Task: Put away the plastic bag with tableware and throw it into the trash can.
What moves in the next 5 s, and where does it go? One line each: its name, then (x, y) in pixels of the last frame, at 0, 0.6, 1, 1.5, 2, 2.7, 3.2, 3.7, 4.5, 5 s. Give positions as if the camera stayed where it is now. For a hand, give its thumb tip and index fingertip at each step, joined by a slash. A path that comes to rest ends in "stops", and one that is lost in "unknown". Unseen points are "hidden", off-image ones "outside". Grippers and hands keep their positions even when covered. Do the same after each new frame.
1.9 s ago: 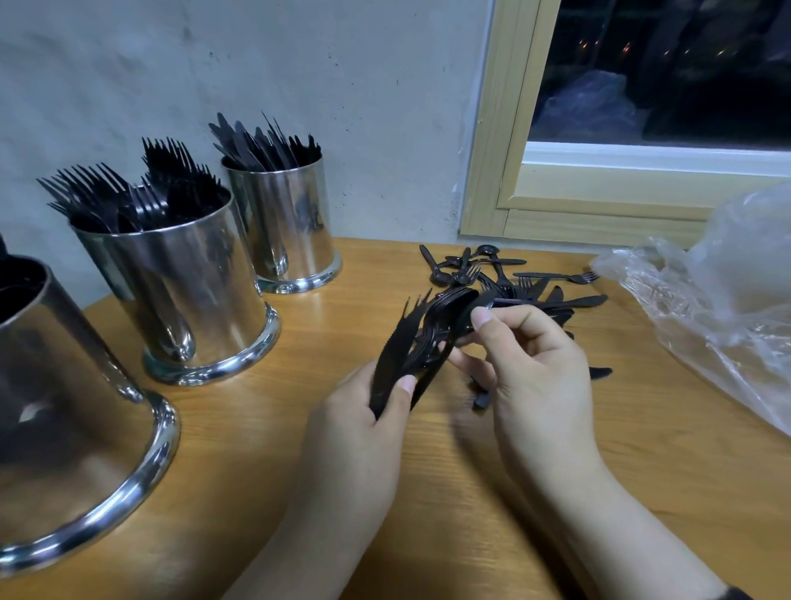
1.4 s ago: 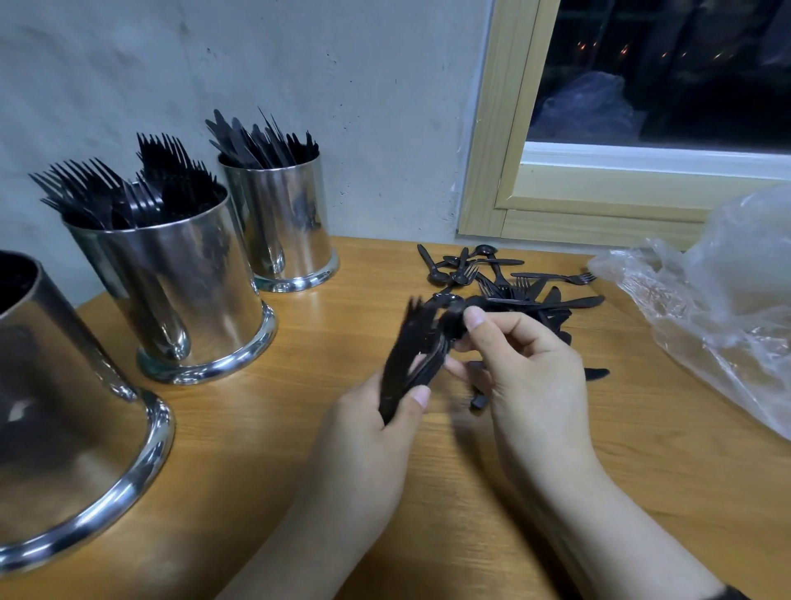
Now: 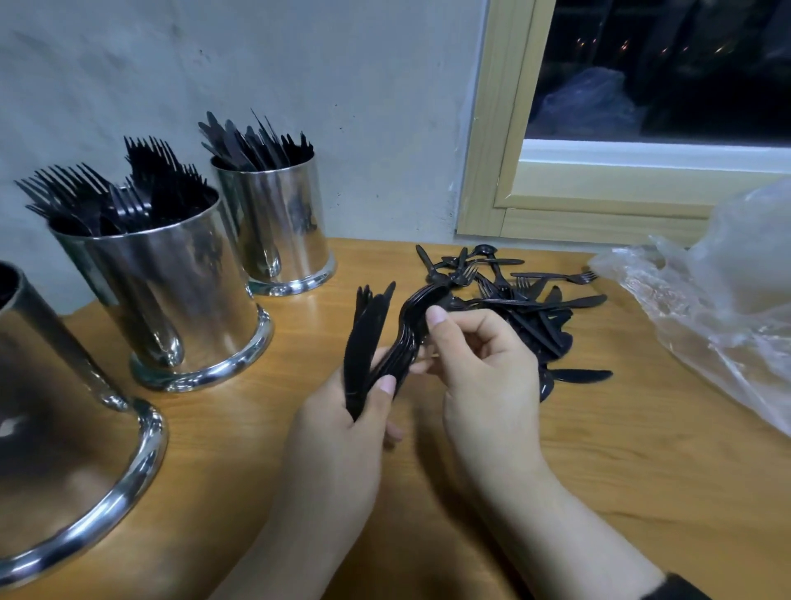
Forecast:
bunch of black plastic knives: (362, 350) (316, 346) (315, 341) (360, 353) (367, 359) (341, 340) outside outside outside outside
bunch of black plastic spoons: (409, 334) (371, 326) (368, 322) (393, 304) (410, 309) (416, 324) hidden hidden outside outside
black plastic spoon: (424, 343) (430, 342) (434, 330) (403, 336) (418, 314) hidden hidden hidden hidden hidden
left hand: (386, 370)/(409, 364) (358, 365)/(381, 363) (352, 359)/(376, 362) (364, 359)/(380, 361) (391, 365)/(419, 361) (398, 361)/(420, 386) outside/(48, 404) outside outside outside
right hand: (436, 315)/(429, 332) (436, 347)/(432, 330) (415, 330)/(421, 331) (435, 286)/(436, 314) (442, 276)/(441, 303) (436, 286)/(428, 284) unknown

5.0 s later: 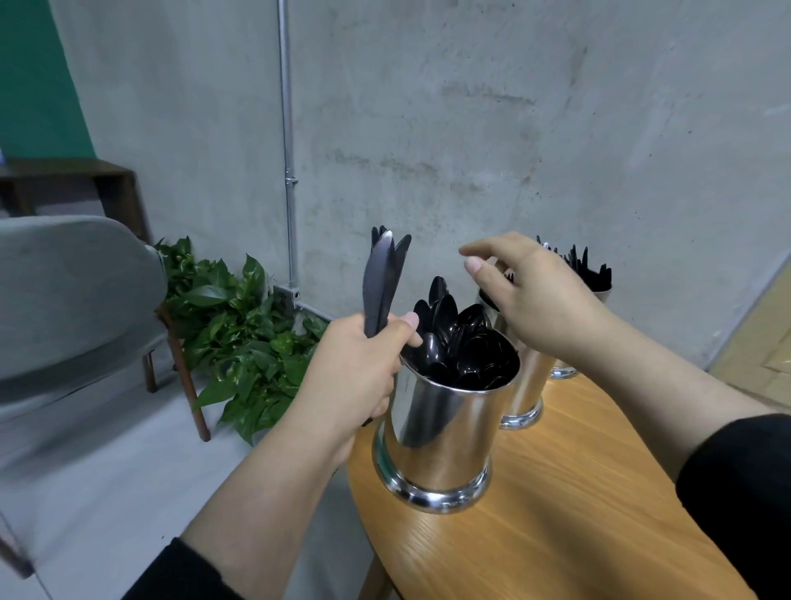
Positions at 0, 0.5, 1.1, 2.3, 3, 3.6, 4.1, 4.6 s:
bunch of black plastic knives: (381, 291) (596, 324) (776, 231) hidden hidden hidden hidden hidden
left hand: (409, 318)/(414, 344) (623, 390)/(616, 427) (663, 254)/(665, 221) (767, 502)/(765, 493) outside/(789, 512) outside outside (790, 520)/(783, 519)
right hand: (469, 258)/(459, 250) (618, 300)/(592, 307) outside/(778, 218) outside outside outside outside outside

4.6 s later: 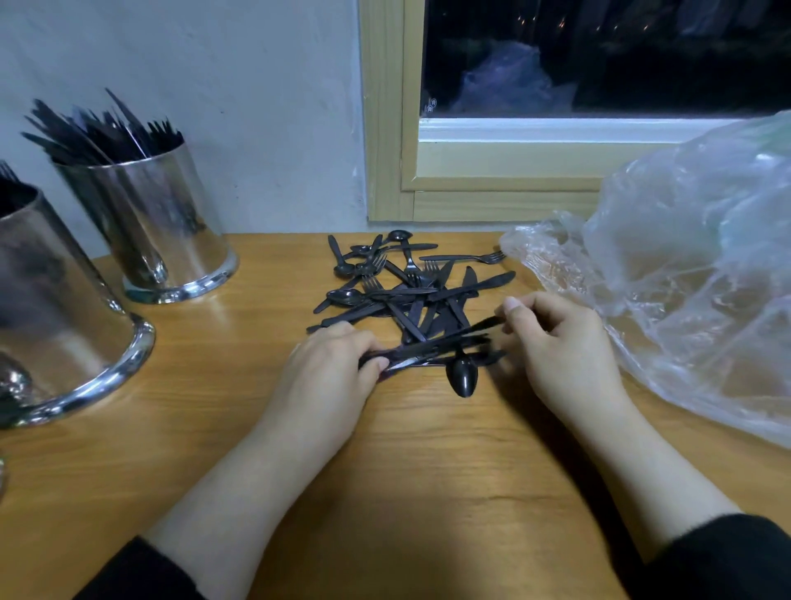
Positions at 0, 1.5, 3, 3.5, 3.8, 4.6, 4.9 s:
bunch of black plastic knives: (420, 349) (431, 331) (392, 307) (384, 307) (370, 295) (349, 273) (396, 300)
black plastic knife: (442, 361) (442, 361) (442, 361) (442, 361) (430, 365) (453, 363) (423, 363)
left hand: (384, 348)/(387, 347) (386, 344)/(415, 347) (359, 328)/(374, 351) (367, 334)/(373, 354) (355, 324)/(363, 348) (336, 304)/(355, 321) (371, 329)/(385, 352)
right hand: (509, 298)/(506, 330) (498, 299)/(484, 278) (459, 314)/(450, 316) (490, 334)/(490, 330) (470, 373)/(480, 357) (498, 341)/(501, 338) (486, 341)/(490, 330)

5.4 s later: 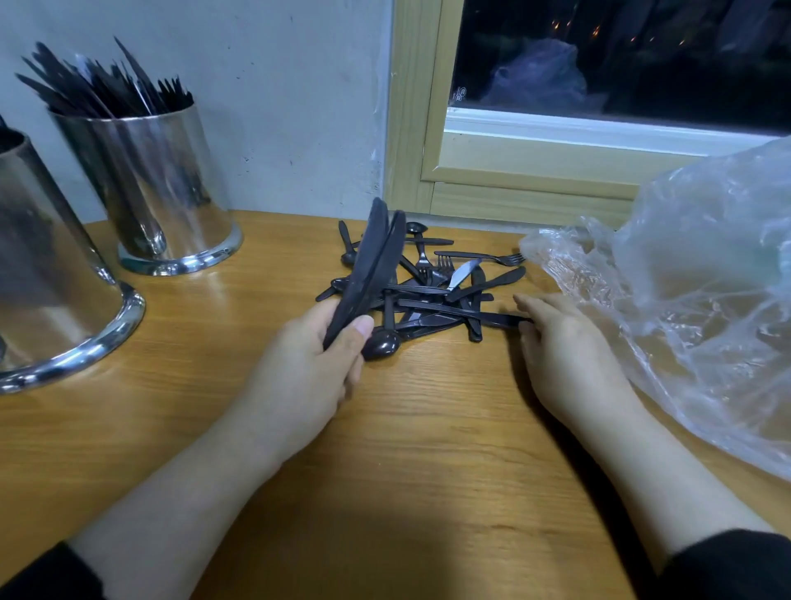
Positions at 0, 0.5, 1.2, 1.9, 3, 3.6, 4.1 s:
bunch of black plastic knives: (367, 272) (343, 248) (351, 265) (333, 254) (363, 274) (370, 275) (360, 269)
black plastic knife: (467, 314) (465, 297) (383, 267) (362, 253) hidden hidden hidden
black plastic knife: (426, 329) (426, 329) (426, 329) (423, 325) (388, 279) (400, 278) (384, 268)
black plastic knife: (476, 304) (476, 304) (476, 304) (476, 304) (476, 304) (484, 317) (492, 297)
left hand: (366, 314)/(373, 342) (335, 294)/(351, 321) (353, 301)/(358, 329) (337, 287)/(343, 322) (355, 305)/(359, 332) (361, 307)/(364, 338) (359, 303)/(374, 314)
right hand: (526, 325)/(514, 296) (520, 304)/(511, 299) (477, 317)/(465, 294) (443, 337)/(450, 334) (491, 294)/(480, 283) (476, 303)/(492, 315) (506, 320)/(508, 297)

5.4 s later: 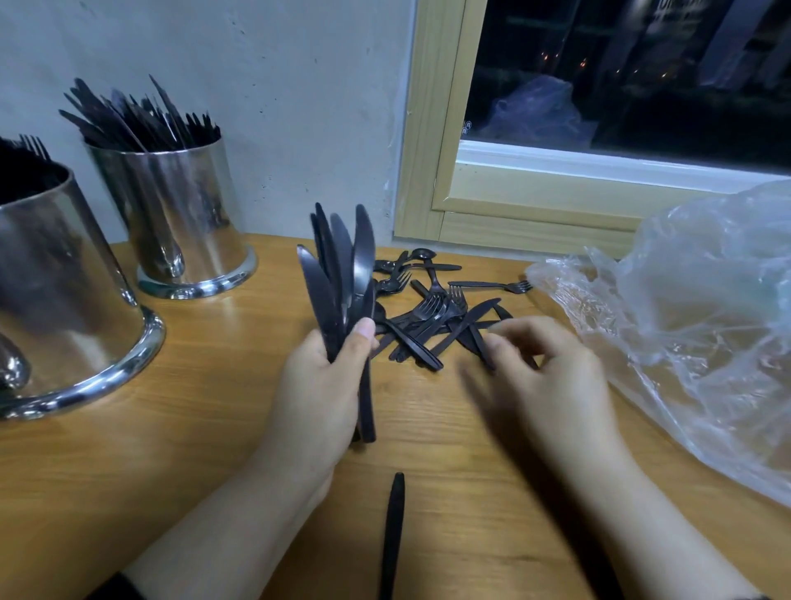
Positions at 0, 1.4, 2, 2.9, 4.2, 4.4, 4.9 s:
bunch of black plastic knives: (342, 297) (304, 291) (223, 268) (313, 297) (270, 290) (257, 290) (298, 295)
black plastic spoon: (402, 336) (402, 336) (402, 336) (402, 336) (386, 330) (388, 330) (349, 324)
black plastic spoon: hidden hidden (348, 408) (355, 381) stops
left hand: (364, 314)/(379, 349) (336, 306)/(342, 341) (264, 273)/(270, 333) (343, 316)/(354, 327) (313, 305)/(316, 317) (304, 309)/(320, 343) (343, 310)/(350, 341)
right hand: (485, 346)/(487, 343) (407, 449)/(384, 430) (415, 402)/(424, 401) (462, 365)/(473, 344) (408, 353)/(417, 351) (417, 350)/(421, 358) (366, 357)/(370, 361)

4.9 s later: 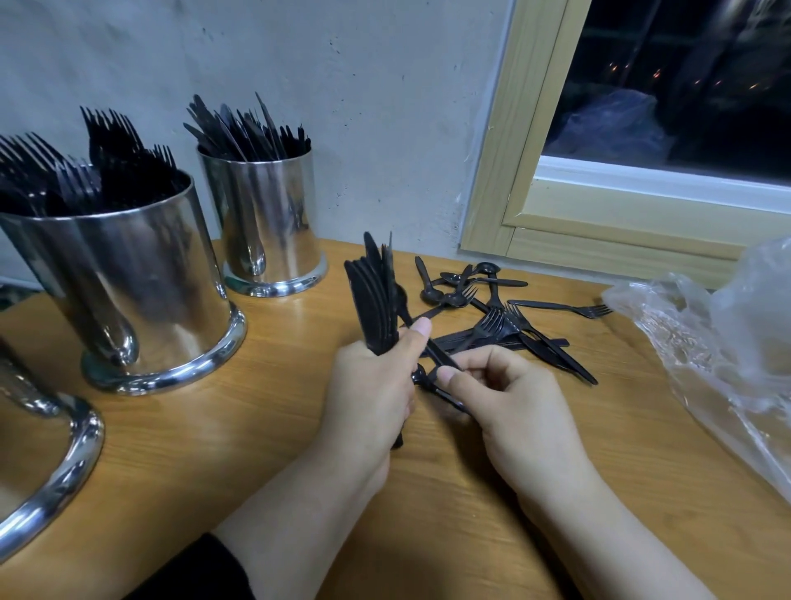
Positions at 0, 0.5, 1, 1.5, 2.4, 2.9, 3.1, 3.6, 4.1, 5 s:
bunch of black plastic knives: (377, 303) (317, 293) (336, 297) (401, 309) (454, 338) (342, 283) (353, 285) (348, 282) (387, 296) (353, 285)
black plastic spoon: (423, 336) (353, 301) (371, 301) (439, 323) (491, 321) (382, 269) (390, 275) (386, 264) (431, 281) (383, 266)
black plastic spoon: (439, 391) (424, 386) (447, 344) (457, 346) (494, 321) (371, 261) (380, 266) (384, 255) (433, 271) (366, 253)
black plastic spoon: hidden hidden hidden hidden hidden hidden hidden (462, 280) (439, 297) (392, 272)
left hand: (420, 322)/(423, 353) (361, 300)/(382, 310) (376, 310)/(398, 330) (438, 338)/(442, 364) (466, 367)/(458, 412) (375, 298)/(381, 290) (379, 302)/(387, 290) (375, 295)/(386, 298) (405, 313)/(404, 328) (374, 300)/(392, 304)
right hand: (441, 371)/(445, 376) (443, 397)/(451, 394) (468, 372)/(469, 389) (459, 363)/(449, 377) (477, 350)/(474, 380) (453, 302)/(458, 279) (446, 306)/(449, 291) (498, 235)/(495, 264) (473, 252)/(463, 279) (447, 282)/(454, 283)

